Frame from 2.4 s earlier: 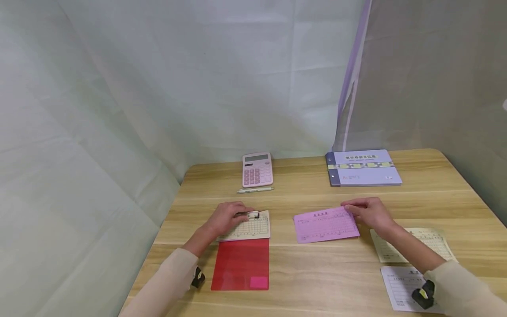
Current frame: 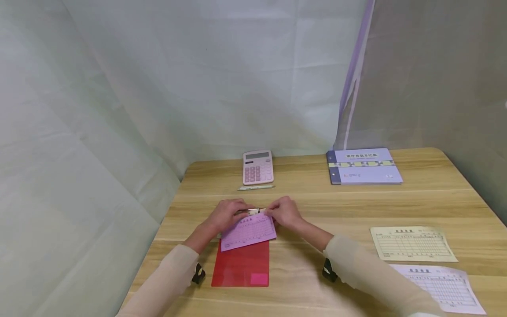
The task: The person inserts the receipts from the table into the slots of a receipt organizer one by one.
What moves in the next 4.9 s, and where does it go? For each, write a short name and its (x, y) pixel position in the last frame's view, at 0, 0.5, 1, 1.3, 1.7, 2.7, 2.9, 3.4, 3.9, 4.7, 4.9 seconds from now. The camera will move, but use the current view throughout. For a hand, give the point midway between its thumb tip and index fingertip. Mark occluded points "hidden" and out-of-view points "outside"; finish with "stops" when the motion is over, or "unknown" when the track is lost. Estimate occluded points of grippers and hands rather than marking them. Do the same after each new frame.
right hand: (257, 214) (256, 214) (256, 213) (256, 211) (256, 211) (256, 214) (255, 214) (266, 205) (307, 177) (412, 202) (424, 215)

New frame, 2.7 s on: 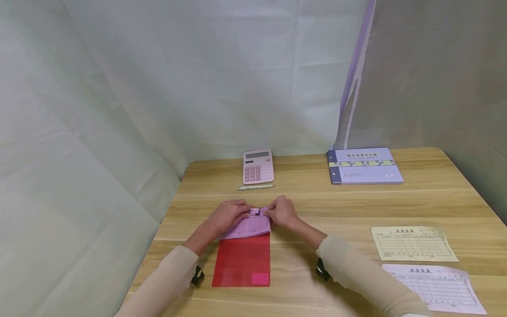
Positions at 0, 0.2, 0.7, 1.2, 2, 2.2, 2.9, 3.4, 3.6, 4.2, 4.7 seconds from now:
pale yellow receipt: (414, 244) (414, 244) (414, 244) (414, 244) (414, 244) (414, 244) (418, 247) (417, 243) (412, 237) (347, 229) (325, 235)
right hand: (256, 214) (256, 214) (266, 205) (308, 177) (413, 202) (425, 215) (428, 227) (431, 223) (427, 218) (363, 212) (337, 221)

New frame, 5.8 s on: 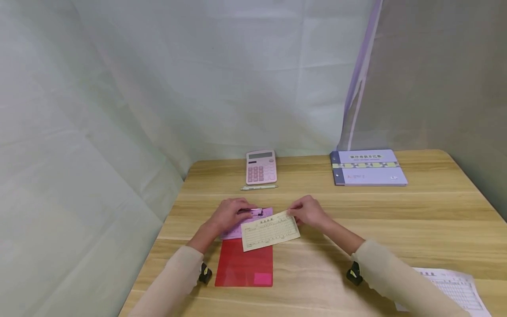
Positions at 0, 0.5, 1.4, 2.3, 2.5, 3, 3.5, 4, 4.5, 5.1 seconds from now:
pale yellow receipt: (270, 231) (253, 233) (250, 230) (251, 226) stops
right hand: (279, 214) (264, 216) (260, 216) (260, 213) (260, 213) (260, 213) (265, 206) (260, 217) (284, 200) (372, 211)

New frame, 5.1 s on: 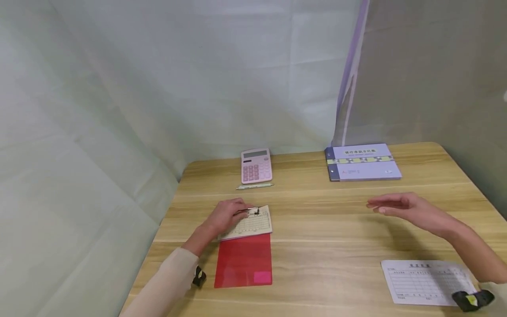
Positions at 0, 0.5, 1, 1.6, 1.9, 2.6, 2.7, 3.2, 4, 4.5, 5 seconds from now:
white receipt: (427, 283) (427, 283) (427, 283) (432, 275) (409, 246) (340, 232) (340, 233) (339, 231) (338, 231) (339, 230) (327, 218)
right hand: (367, 206) (423, 244) (441, 261) (438, 255) (420, 229) (344, 214) (343, 214) (353, 216) (353, 220) (353, 218) (343, 205)

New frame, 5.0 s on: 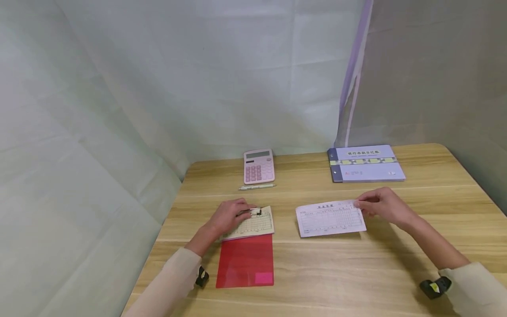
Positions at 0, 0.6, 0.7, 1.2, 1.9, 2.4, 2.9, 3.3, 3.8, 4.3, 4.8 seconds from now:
white receipt: (330, 218) (276, 231) (273, 233) (263, 232) (250, 233) (250, 231) (249, 227) stops
right hand: (346, 206) (289, 215) (284, 216) (272, 212) (258, 214) (259, 213) (259, 212) (259, 211) (260, 211) (261, 205) (258, 215)

